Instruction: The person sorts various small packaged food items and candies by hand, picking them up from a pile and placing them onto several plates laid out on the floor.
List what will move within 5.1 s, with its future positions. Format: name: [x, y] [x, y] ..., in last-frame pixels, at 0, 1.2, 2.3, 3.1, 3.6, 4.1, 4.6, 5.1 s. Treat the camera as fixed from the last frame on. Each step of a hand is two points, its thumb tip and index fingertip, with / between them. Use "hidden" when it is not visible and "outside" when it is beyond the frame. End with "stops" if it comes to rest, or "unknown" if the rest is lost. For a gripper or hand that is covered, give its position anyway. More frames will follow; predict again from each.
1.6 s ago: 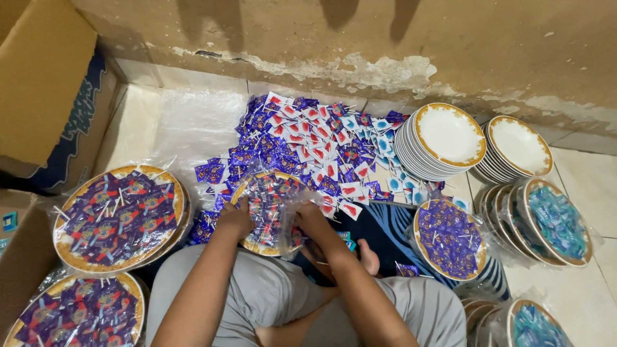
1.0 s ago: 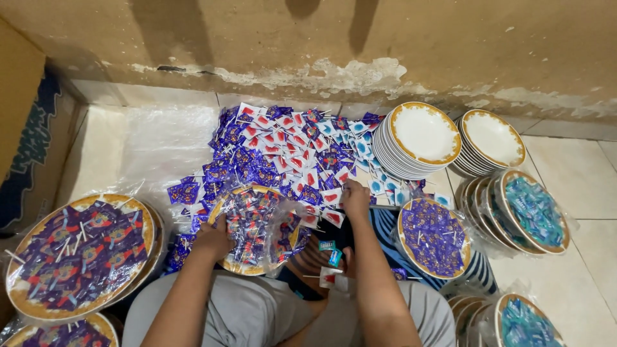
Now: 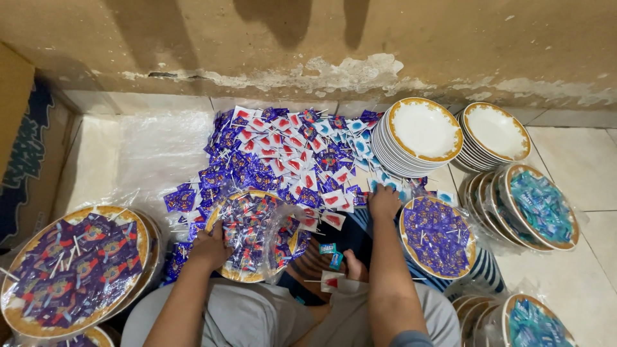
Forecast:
purple wrapped lollipop: [374, 197] [297, 222] hidden hidden hidden hidden hidden hidden
right hand: [370, 192]/[377, 186] [298, 230]/[301, 222] [385, 195]/[397, 182] [309, 239]/[310, 228] [280, 237]/[279, 234] [379, 198]/[382, 195] [375, 190]/[376, 192] [298, 247]/[298, 242]

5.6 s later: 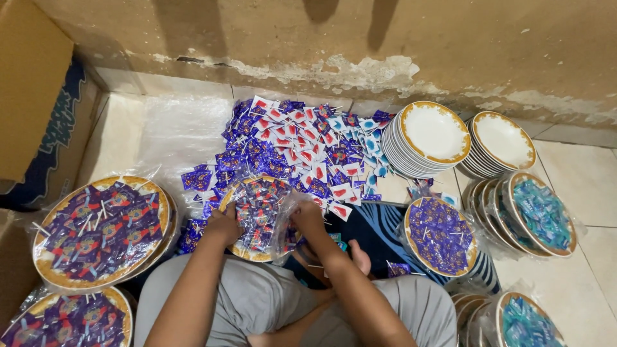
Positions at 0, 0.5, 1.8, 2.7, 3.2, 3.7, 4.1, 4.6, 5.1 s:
gold-rimmed plate of lollipops in a clear plastic bag: [261, 217] [262, 220] [262, 215] [260, 218] [263, 212] [260, 209] [266, 205] [280, 202] [275, 204]
purple wrapped lollipop: hidden hidden hidden [364, 189] [331, 199] hidden hidden hidden hidden
left hand: [243, 227]/[232, 204] [245, 229]/[230, 206] [246, 226]/[232, 202] [242, 228]/[229, 203] [245, 223]/[232, 199] [237, 232]/[218, 211] [241, 213]/[221, 200] [273, 232]/[261, 216] [249, 219]/[246, 220]
right hand: [291, 215]/[296, 217] [367, 189]/[373, 189] [300, 214]/[301, 212] [363, 190]/[371, 192] [336, 200]/[337, 195] [282, 218]/[292, 220] [307, 203]/[313, 189] [314, 226]/[320, 226] [312, 229]/[317, 227]

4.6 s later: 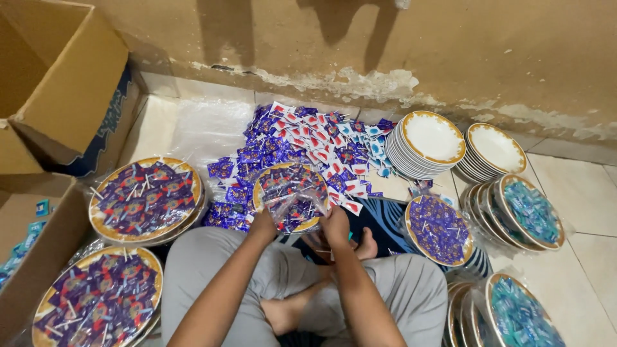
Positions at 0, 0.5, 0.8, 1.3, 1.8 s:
gold-rimmed plate of lollipops in a clear plastic bag: [290, 198] [286, 198] [288, 203] [293, 205] [291, 211]
left hand: [283, 226]/[272, 211] [262, 211]/[258, 213] [267, 223]/[263, 218] [259, 233]/[262, 225] [264, 243]/[261, 247]
right hand: [321, 220]/[327, 220] [319, 224]/[324, 222] [322, 226]/[321, 223] [338, 231]/[336, 223] [333, 243]/[333, 241]

